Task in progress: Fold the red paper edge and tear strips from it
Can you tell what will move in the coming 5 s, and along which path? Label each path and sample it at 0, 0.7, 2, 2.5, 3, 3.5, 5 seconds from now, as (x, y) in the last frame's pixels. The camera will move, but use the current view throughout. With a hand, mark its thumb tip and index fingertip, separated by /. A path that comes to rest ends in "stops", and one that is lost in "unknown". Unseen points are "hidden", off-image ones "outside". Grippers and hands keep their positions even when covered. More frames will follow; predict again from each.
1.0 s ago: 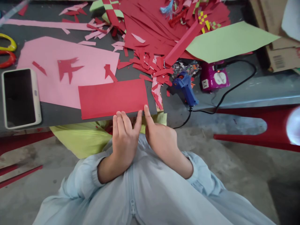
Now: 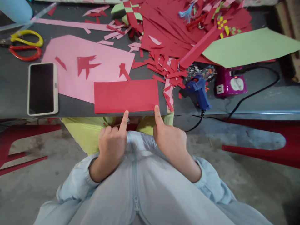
left hand: (120, 128)/(126, 112) (113, 130)/(117, 114) (97, 133)/(94, 115) (98, 132)/(95, 115) (100, 132)/(95, 115) (97, 132)/(95, 115) (99, 129)/(93, 114)
right hand: (159, 127)/(157, 107) (159, 128)/(158, 107) (158, 128)/(159, 108) (135, 133)/(120, 115) (117, 128)/(104, 114) (141, 130)/(127, 111) (166, 122)/(163, 105)

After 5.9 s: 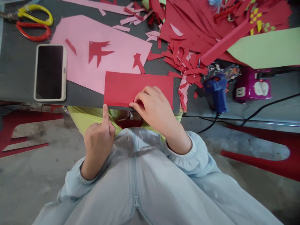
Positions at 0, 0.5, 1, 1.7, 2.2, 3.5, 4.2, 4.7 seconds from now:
left hand: (109, 123)/(103, 107) (117, 125)/(119, 108) (118, 121)/(120, 104) (121, 121)/(129, 105) (129, 122)/(136, 104) (139, 119)/(158, 105) (144, 120)/(157, 106) (142, 125)/(154, 108)
right hand: (131, 104)/(135, 104) (131, 103)/(136, 103) (131, 102)/(136, 102) (144, 105)/(151, 107) (157, 103)/(161, 106) (173, 117)/(165, 108) (176, 127)/(165, 109) (174, 128)/(168, 109)

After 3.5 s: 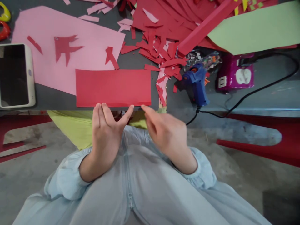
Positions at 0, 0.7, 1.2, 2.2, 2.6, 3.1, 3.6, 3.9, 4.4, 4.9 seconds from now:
red rectangular paper sheet: (113, 88) (112, 87) (113, 88) (115, 89) (116, 89) (115, 89) (114, 90) (113, 90) (114, 96) (116, 101)
left hand: (118, 119)/(133, 104) (123, 121)/(132, 106) (123, 125)/(133, 107) (98, 129)/(105, 110) (91, 130)/(93, 109) (82, 129)/(81, 109) (86, 126)/(81, 108) (86, 122)/(76, 106) (85, 119)/(81, 99) (107, 115)/(112, 111)
right hand: (148, 116)/(142, 107) (157, 125)/(147, 106) (156, 126)/(149, 106) (153, 125)/(150, 107) (153, 126)/(151, 108) (153, 125)/(151, 108) (151, 124)/(149, 106) (153, 122)/(148, 103) (156, 124)/(147, 107) (128, 134)/(123, 130)

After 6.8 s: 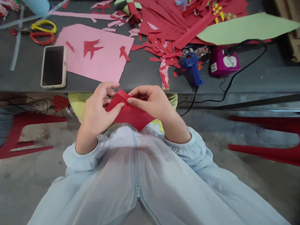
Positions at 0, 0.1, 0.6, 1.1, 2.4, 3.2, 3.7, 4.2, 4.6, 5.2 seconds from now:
red rectangular paper sheet: (129, 112) (130, 113) (132, 120) (134, 124) (133, 125) (132, 124) (129, 107) (127, 108) (131, 113) (131, 113)
left hand: (121, 105)/(119, 86) (119, 100)/(118, 95) (126, 107)/(127, 111) (131, 106)/(131, 111) (129, 107)/(129, 107) (127, 103)/(125, 104) (99, 84)/(109, 94) (121, 94)/(118, 96) (121, 94)/(116, 93) (120, 94)/(117, 92)
right hand: (125, 101)/(125, 101) (126, 102)/(128, 102) (128, 105)/(128, 104) (131, 106)/(133, 106) (130, 106)/(131, 105) (131, 106)/(131, 106) (144, 82)/(144, 86) (143, 85)/(144, 88) (147, 82)/(147, 87) (146, 86)/(145, 91)

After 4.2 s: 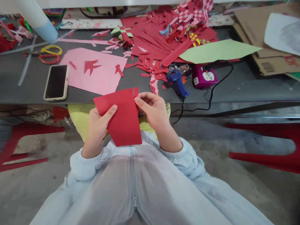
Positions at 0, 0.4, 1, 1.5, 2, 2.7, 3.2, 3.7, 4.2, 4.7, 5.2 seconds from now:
red rectangular paper sheet: (122, 117) (125, 122) (125, 122) (124, 121) (124, 120) (123, 118) (120, 116) (121, 116) (119, 111) (118, 111) (117, 109)
left hand: (116, 105)/(114, 107) (115, 106)/(112, 104) (115, 106)/(112, 104) (114, 105)/(112, 104) (113, 105)/(111, 104) (110, 104)/(108, 103) (111, 106)/(107, 104) (115, 107)/(111, 104) (118, 109)/(113, 107) (117, 107)/(111, 106) (115, 107)/(109, 107)

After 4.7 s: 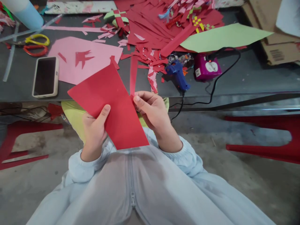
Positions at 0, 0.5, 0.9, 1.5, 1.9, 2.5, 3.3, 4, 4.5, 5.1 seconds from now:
red rectangular paper sheet: (111, 108) (111, 106) (109, 104) (109, 104) (107, 101) (107, 97) (104, 95) (106, 90) (101, 86) (101, 88)
left hand: (109, 105)/(104, 103) (107, 105)/(102, 105) (107, 104)/(102, 103) (113, 106)/(108, 104) (112, 105)/(105, 102) (115, 105)/(109, 101) (112, 105)/(107, 102) (115, 106)/(111, 106) (112, 105)/(108, 103) (114, 106)/(109, 103)
right hand: (133, 97)/(132, 99) (130, 97)/(133, 102) (133, 100)/(132, 104) (132, 98)/(133, 101) (134, 100)/(133, 104) (136, 97)/(135, 100) (136, 98)/(136, 101) (136, 98)/(137, 101) (135, 101)/(134, 105) (137, 99)/(138, 103)

